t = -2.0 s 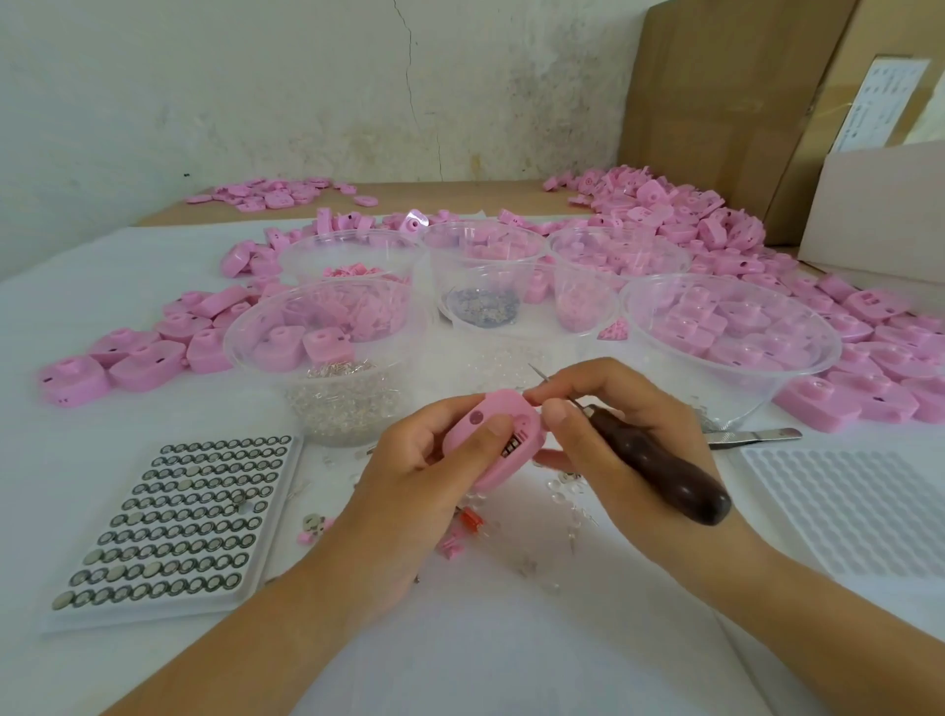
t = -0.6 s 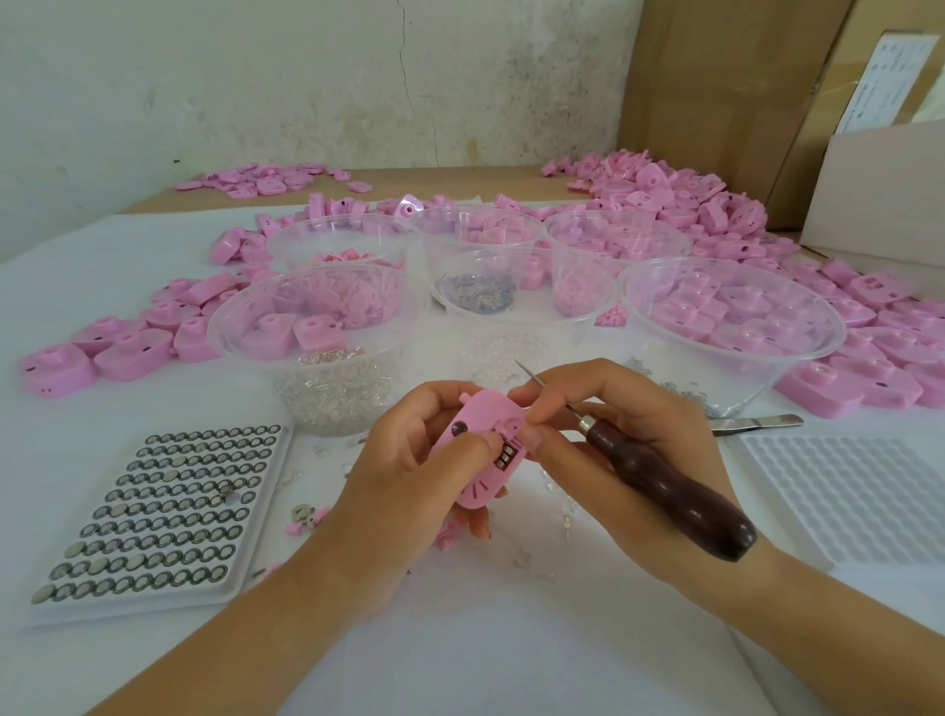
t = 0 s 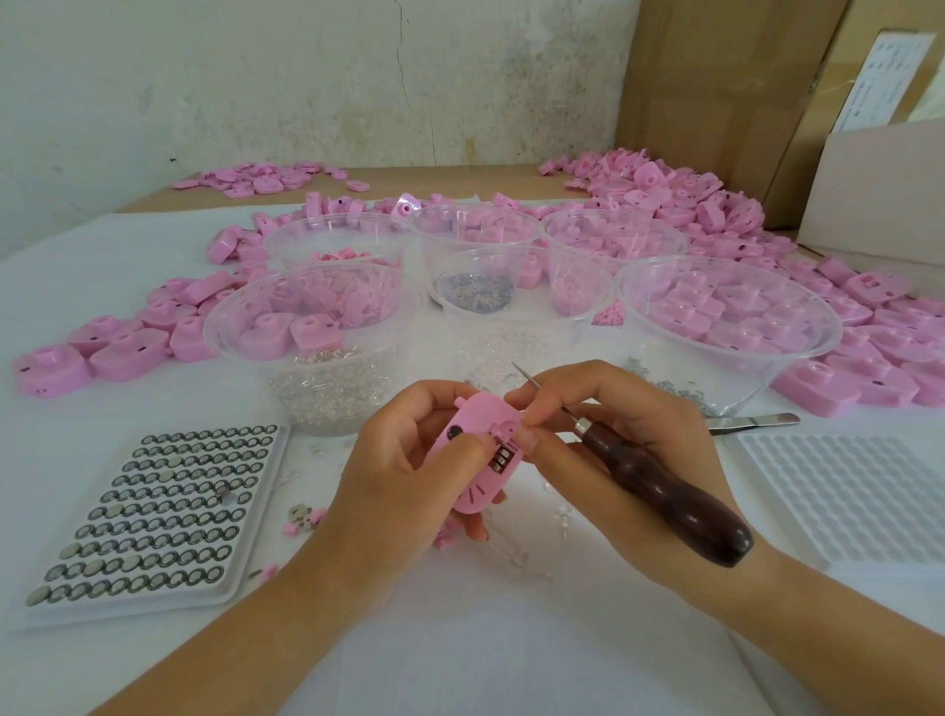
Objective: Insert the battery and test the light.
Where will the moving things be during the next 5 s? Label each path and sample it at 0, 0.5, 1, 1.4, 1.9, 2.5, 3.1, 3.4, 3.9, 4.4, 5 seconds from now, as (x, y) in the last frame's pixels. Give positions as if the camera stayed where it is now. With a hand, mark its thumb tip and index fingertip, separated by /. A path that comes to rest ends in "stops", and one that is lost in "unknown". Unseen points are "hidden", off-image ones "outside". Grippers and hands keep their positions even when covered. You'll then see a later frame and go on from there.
pink toy camera shell: (478, 449) (475, 450) (499, 433) (497, 434) (500, 435) (502, 438) (495, 433) (494, 435) (492, 432) (474, 421) (444, 412)
awl with dark wooden handle: (642, 475) (652, 498) (661, 450) (649, 458) (659, 474) (662, 485) (750, 467) (743, 458) (728, 478) (640, 447) (621, 472)
bunch of button batteries: (501, 459) (499, 456) (526, 436) (527, 436) (528, 436) (526, 444) (523, 434) (519, 436) (516, 434) (496, 415) (468, 413)
left hand: (490, 441)/(499, 410) (497, 451)/(509, 405) (506, 455)/(507, 396) (529, 455)/(500, 392) (517, 464)/(504, 396) (524, 472)/(515, 401) (495, 443)/(504, 400) (492, 443)/(506, 404) (490, 440)/(503, 394) (487, 435)/(485, 380) (466, 406)/(465, 361)
right hand: (508, 430)/(521, 417) (515, 437)/(520, 429) (542, 403)/(538, 395) (525, 413)/(526, 408) (543, 410)/(535, 406) (535, 419)/(537, 408) (629, 439)/(602, 441) (625, 436)/(603, 454) (626, 456)/(613, 469) (519, 426)/(551, 413) (512, 442)/(563, 472)

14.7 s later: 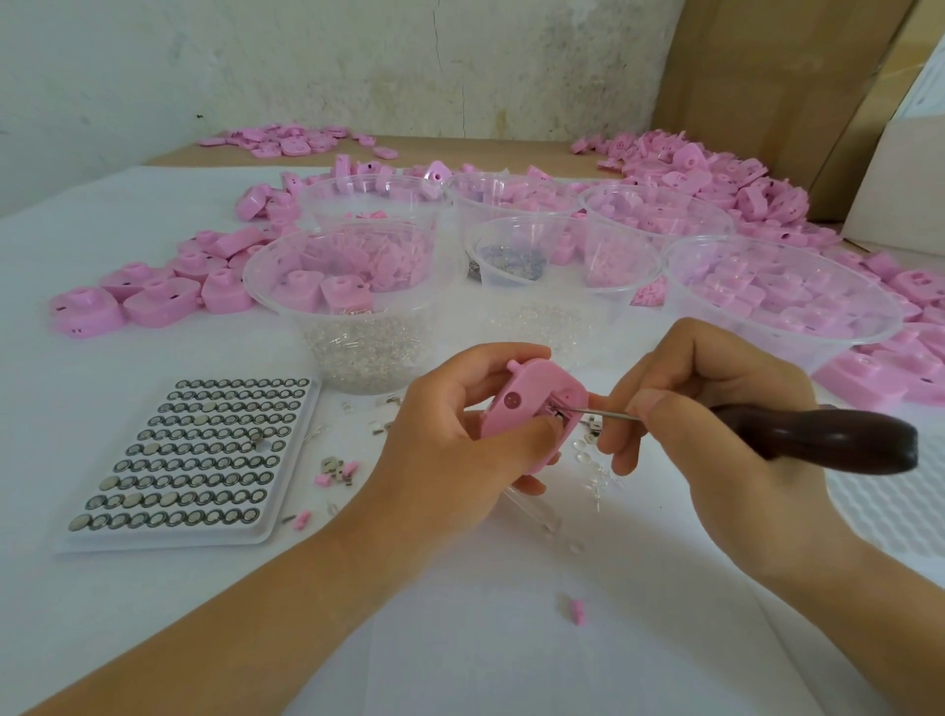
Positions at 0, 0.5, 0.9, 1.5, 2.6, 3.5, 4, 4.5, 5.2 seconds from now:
pink toy camera shell: (533, 410) (540, 413) (549, 432) (548, 403) (512, 389) (529, 396) (530, 395) (533, 402) (534, 413)
awl with dark wooden handle: (753, 430) (726, 373) (699, 389) (774, 347) (624, 440) (691, 372) (699, 371) stops
small clear LED: hidden hidden hidden hidden hidden (576, 401) (583, 402) (571, 385) (572, 374)
bunch of button batteries: (558, 418) (564, 422) (577, 456) (596, 505) stops
left hand: (563, 428)/(563, 349) (571, 439)/(580, 361) (570, 460)/(624, 386) (570, 413)/(597, 335) (529, 398)/(542, 333) (586, 402)/(565, 337) (590, 424)/(588, 401) (561, 388)/(593, 384) (581, 384)/(594, 385)
right hand: (605, 393)/(618, 417) (631, 369)/(658, 412) (629, 401)/(654, 420) (695, 323)/(691, 354) (575, 476)/(573, 448) (583, 390)/(626, 375) (570, 389)/(629, 384) (589, 391)/(627, 379) (597, 395)/(639, 381)

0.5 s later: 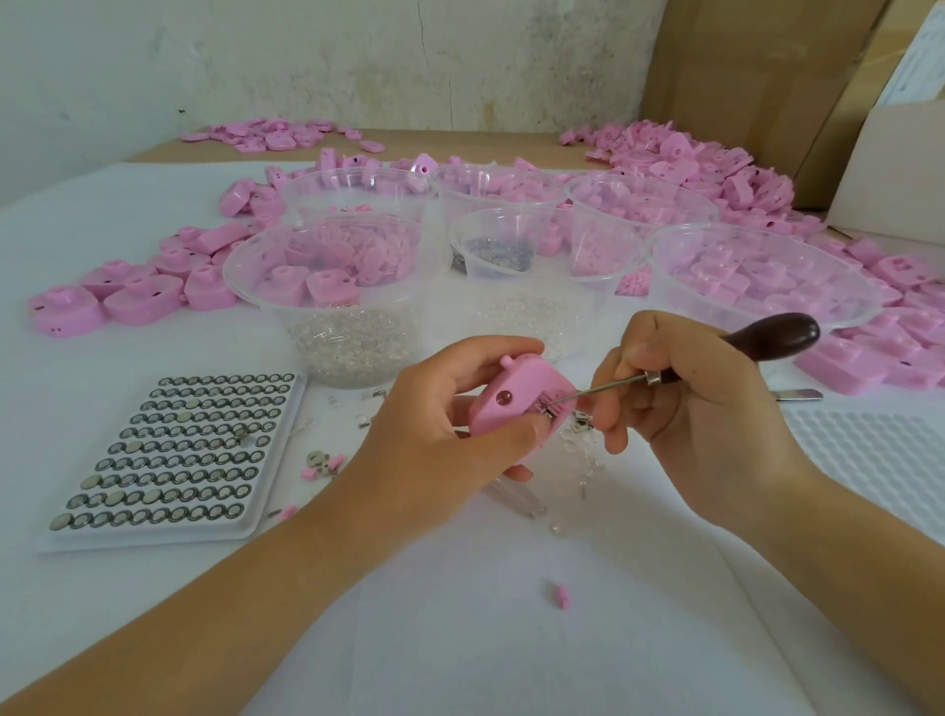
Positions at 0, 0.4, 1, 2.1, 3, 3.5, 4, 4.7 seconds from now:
pink toy camera shell: (523, 403) (532, 422) (531, 393) (495, 380) (512, 386) (511, 384) (515, 391) (517, 402)
awl with dark wooden handle: (706, 359) (680, 375) (753, 333) (608, 428) (672, 359) (679, 358) stops
small clear LED: hidden hidden hidden hidden (560, 390) (565, 390) (553, 374) (554, 363)
bunch of button batteries: (548, 412) (561, 445) (581, 493) stops
left hand: (554, 428)/(562, 350) (555, 449)/(605, 374) (553, 402)/(578, 323) (513, 388)/(524, 323) (568, 390)/(547, 327) (571, 412)/(570, 390) (543, 377)/(575, 372) (562, 373)/(576, 373)
right hand: (614, 358)/(639, 399) (612, 389)/(637, 408) (676, 310)/(672, 341) (561, 465)/(558, 437) (566, 380)/(608, 364) (553, 379)/(610, 371) (571, 379)/(609, 367) (578, 383)/(620, 369)

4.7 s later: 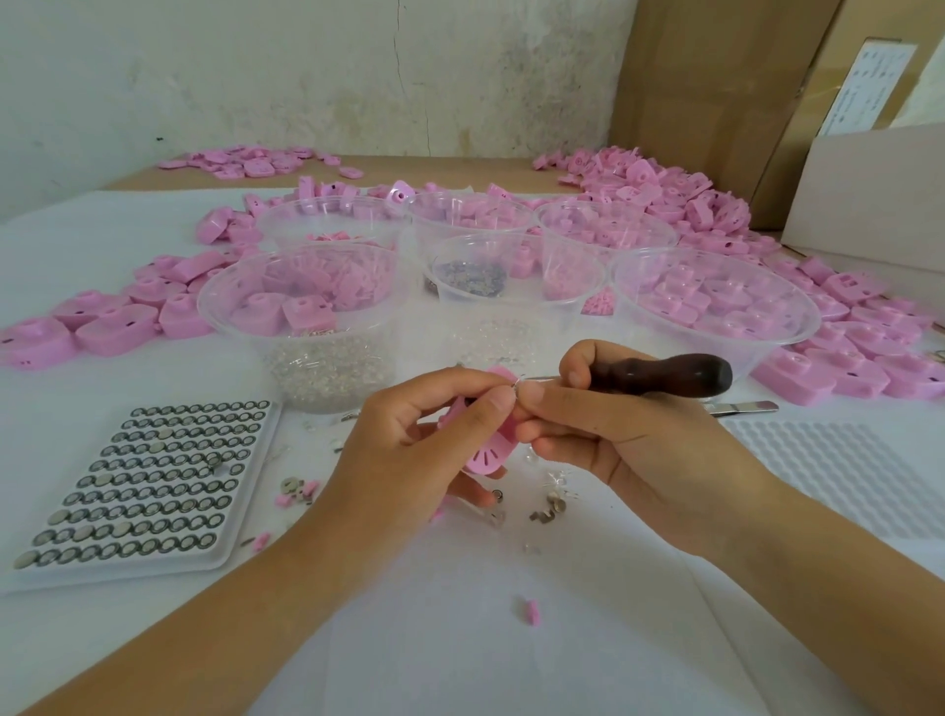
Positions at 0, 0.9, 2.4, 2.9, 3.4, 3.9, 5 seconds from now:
pink toy camera shell: (481, 424) (469, 410) (465, 410) (458, 417) (462, 416) (482, 407) (495, 434)
awl with dark wooden handle: (632, 376) (634, 383) (604, 400) (614, 393) (616, 396) (631, 414) (596, 433)
small clear LED: (515, 385) (514, 398) (513, 402) (510, 400) (514, 406) (528, 414) (513, 431)
left hand: (523, 395)/(536, 394) (516, 409)/(533, 390) (499, 396)/(513, 395) (503, 393)/(515, 399) (508, 400)/(517, 403) (500, 422)/(522, 371) (480, 422)/(526, 412)
right hand: (537, 404)/(578, 389) (528, 402)/(563, 404) (506, 407)/(516, 439) (510, 401)/(516, 440) (506, 414)/(521, 443) (524, 415)/(531, 425) (502, 438)/(524, 433)

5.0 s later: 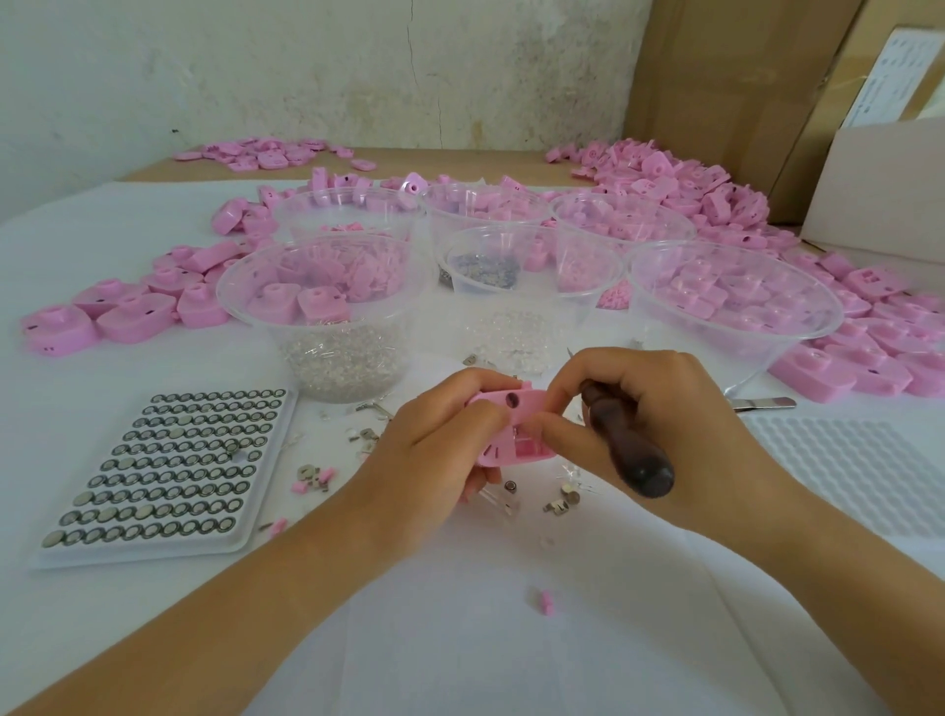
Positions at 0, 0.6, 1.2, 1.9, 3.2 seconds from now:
pink toy camera shell: (511, 425) (497, 410) (493, 411) (449, 390) (513, 405)
awl with dark wooden handle: (613, 425) (711, 378) (718, 456) (611, 453) (626, 405)
bunch of button batteries: (563, 502) (563, 502) (563, 502) (558, 504) (542, 396)
left hand: (496, 412)/(541, 403) (503, 406)/(531, 388) (503, 403)/(531, 385) (451, 385)/(468, 367) (551, 431)/(534, 347)
right hand: (518, 429)/(539, 424) (584, 341)/(556, 354) (574, 391)/(566, 429) (555, 502)/(569, 479) (546, 398)/(575, 374)

